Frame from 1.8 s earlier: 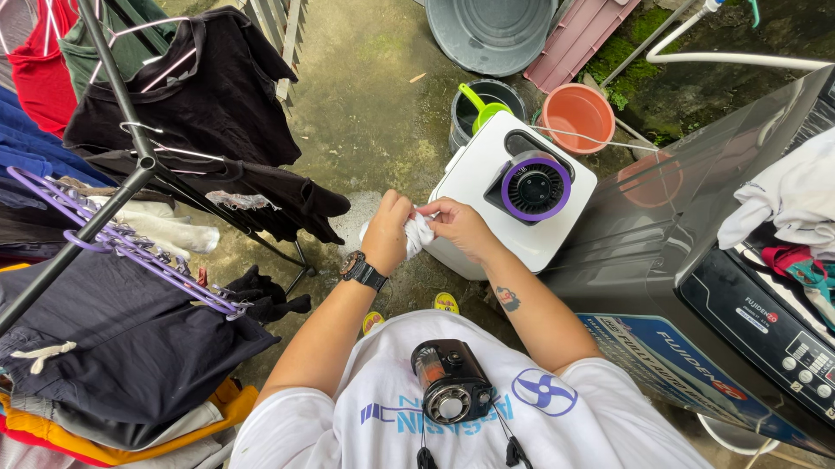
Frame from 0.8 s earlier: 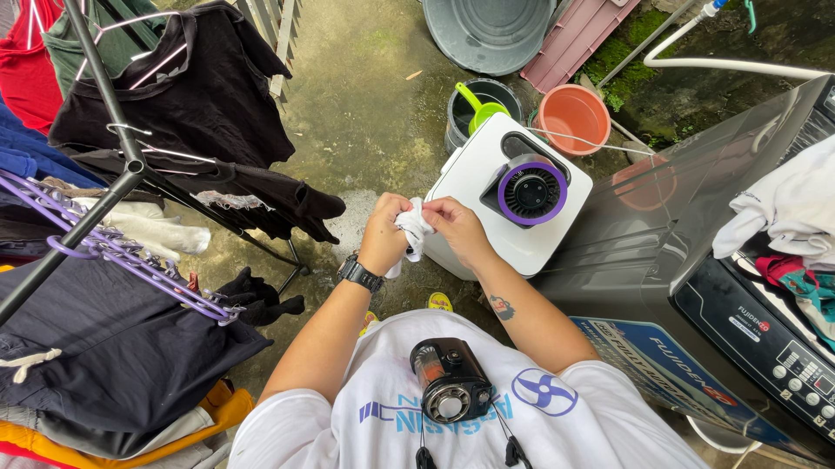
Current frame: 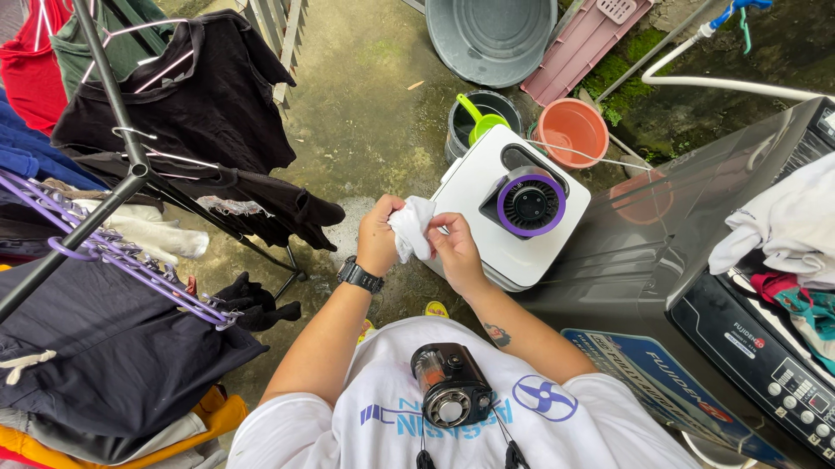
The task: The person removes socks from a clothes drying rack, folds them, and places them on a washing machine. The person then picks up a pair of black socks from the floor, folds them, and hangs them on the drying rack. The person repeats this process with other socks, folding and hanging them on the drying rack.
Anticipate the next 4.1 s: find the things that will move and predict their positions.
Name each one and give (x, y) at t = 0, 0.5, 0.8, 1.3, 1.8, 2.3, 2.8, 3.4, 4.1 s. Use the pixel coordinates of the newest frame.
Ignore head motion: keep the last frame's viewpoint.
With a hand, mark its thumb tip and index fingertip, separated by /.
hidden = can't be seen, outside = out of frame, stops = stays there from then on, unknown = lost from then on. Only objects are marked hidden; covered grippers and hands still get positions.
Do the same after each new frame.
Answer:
white sock with dark logo: (412, 228) (402, 227) (402, 223) (401, 226) (400, 219) (399, 220) (404, 230) (424, 216) (422, 214)
left hand: (417, 220)/(406, 210) (409, 214)/(395, 206) (408, 223)/(394, 208) (404, 217)/(388, 215) (396, 204)/(384, 200) (400, 207)/(387, 206) (402, 219)/(393, 215) (378, 255)/(377, 243) (418, 231)/(410, 213)
right hand: (431, 232)/(432, 222) (423, 215)/(413, 210) (411, 228)/(401, 224) (415, 215)/(413, 210) (424, 225)/(422, 222) (408, 220)/(411, 215) (419, 219)/(416, 207) (484, 167)/(483, 167) (442, 208)/(446, 199)

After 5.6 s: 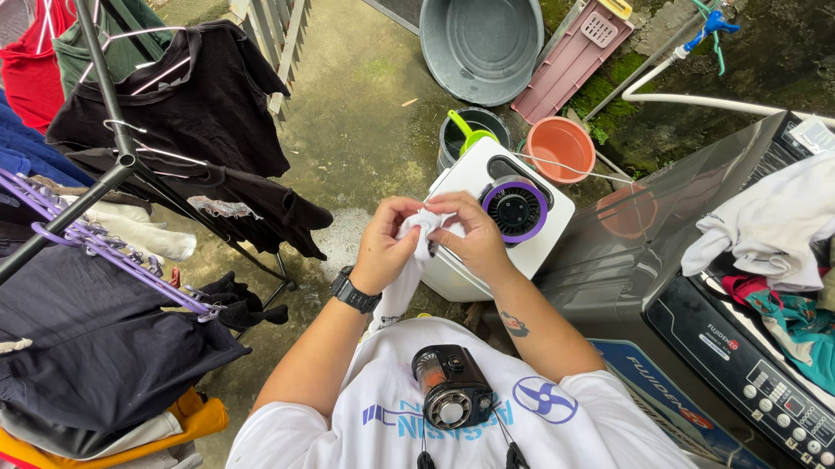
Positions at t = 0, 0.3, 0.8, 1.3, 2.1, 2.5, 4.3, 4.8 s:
white sock with dark logo: (415, 248) (418, 239) (416, 256) (417, 259) (410, 243) (416, 243) (452, 160) (541, 219)
left hand: (418, 231)/(418, 216) (416, 232)/(412, 224) (415, 245)/(428, 235) (414, 248)/(416, 239) (406, 240)/(404, 231) (415, 247)/(418, 237) (379, 257)/(372, 241) (593, 155)/(596, 154)
right hand: (432, 236)/(435, 215) (431, 234)/(434, 221) (425, 243)/(420, 226) (430, 231)/(429, 223) (428, 231)/(421, 212) (420, 247)/(413, 228) (513, 80)/(511, 60) (504, 230)/(518, 192)

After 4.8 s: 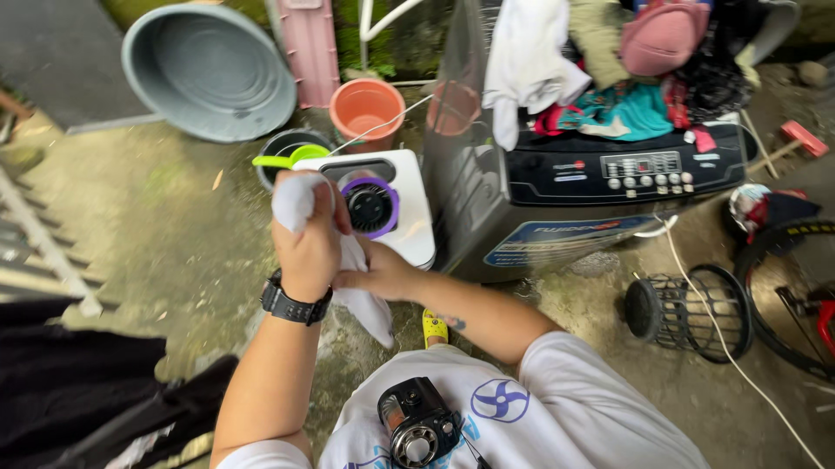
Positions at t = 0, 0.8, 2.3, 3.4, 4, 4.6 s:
white sock with dark logo: (344, 258) outside hidden hidden hidden hidden
pink bra with purple straps: (661, 36) (661, 36) (442, 37) (80, 398) (43, 435) (164, 401)
left hand: (323, 190)/(324, 188) outside (426, 33)/outside (54, 382)/(47, 377) (25, 389)/outside (121, 410)/(123, 413)
right hand: (331, 284)/(321, 238) (490, 128)/(523, 85) (471, 31)/(457, 15) (109, 329)/(103, 324) (43, 374)/(22, 374) (139, 362)/(137, 363)

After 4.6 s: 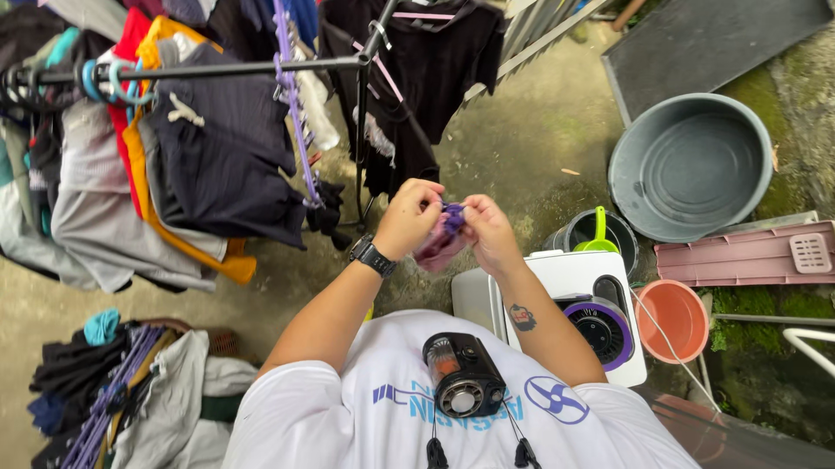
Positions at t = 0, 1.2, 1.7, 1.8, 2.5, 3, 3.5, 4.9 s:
pink bra with purple straps: (444, 238) (464, 260) (453, 255) (451, 246) (434, 262) (430, 264) (420, 260) (394, 230)
left hand: (435, 202)/(432, 203) (368, 216)/(369, 210) (436, 245)/(439, 240) (415, 229)/(419, 229) (388, 228)/(415, 233) (398, 227)/(428, 229) (418, 233)/(419, 212) (391, 216)/(386, 212)
right hand: (470, 208)/(468, 205) (469, 244)/(467, 230) (486, 218)/(478, 226) (496, 227)/(487, 225) (483, 233)/(454, 232) (463, 256)/(468, 244) (441, 270)/(433, 235) (390, 192)/(384, 174)

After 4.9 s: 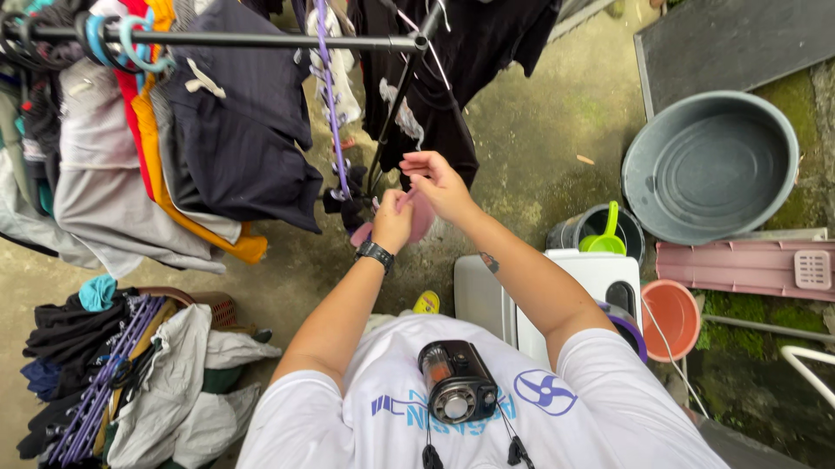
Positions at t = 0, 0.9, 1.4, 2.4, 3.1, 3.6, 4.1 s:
pink bra with purple straps: (412, 216) (329, 160) (287, 156) (214, 254) (180, 215) (313, 160) (341, 177)
purple clip hanger with socks: (331, 98) (313, 32) (299, 82) (215, 117) (208, 93) (202, 102) (189, 98)
brown and white pair of socks: hidden hidden hidden hidden hidden (324, 128) (338, 144)
left hand: (410, 200)/(404, 196) (319, 143)/(312, 140) (283, 161)/(279, 162) (206, 247)/(201, 240) (189, 208)/(185, 203) (330, 157)/(328, 154) (347, 163)/(345, 157)
right hand: (414, 178)/(409, 157) (306, 113)/(308, 103) (362, 71)/(388, 34) (304, 56)/(302, 50) (308, 46)/(294, 16) (342, 91)/(335, 92) (351, 98)/(346, 104)

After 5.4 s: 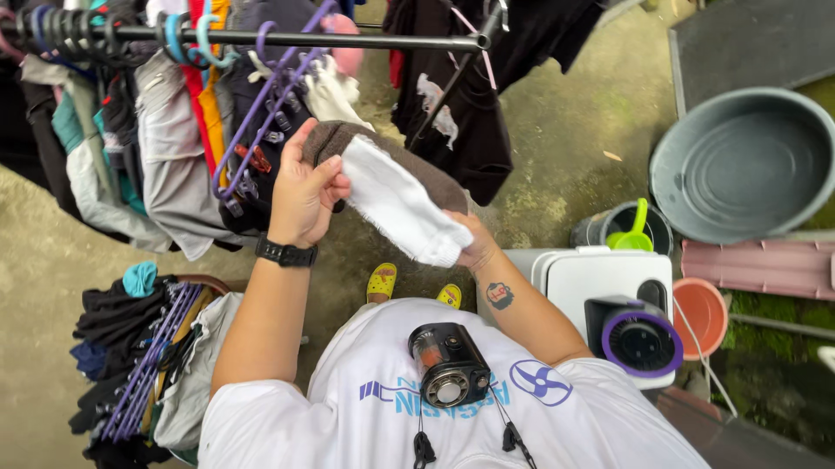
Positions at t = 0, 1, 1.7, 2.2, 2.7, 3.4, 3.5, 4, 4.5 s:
brown and white pair of socks: (391, 189) (533, 312) (528, 288) (526, 284) (516, 265) (509, 267) (516, 273) (512, 282) (529, 285)
left hand: (335, 162)/(317, 126) (524, 291)/(552, 292) (517, 282)/(527, 278) (529, 290)/(513, 273) (521, 256)/(512, 238) (507, 266)/(504, 252) (513, 273)/(510, 256) (514, 277)/(507, 266) (522, 274)/(522, 258)
right hand: (452, 207)/(419, 202) (587, 297)/(594, 277) (566, 283)/(564, 273) (556, 276)/(552, 271) (516, 275)/(526, 271) (506, 281)/(528, 273) (509, 280)/(530, 268) (530, 269)/(543, 265) (517, 281)/(524, 275)

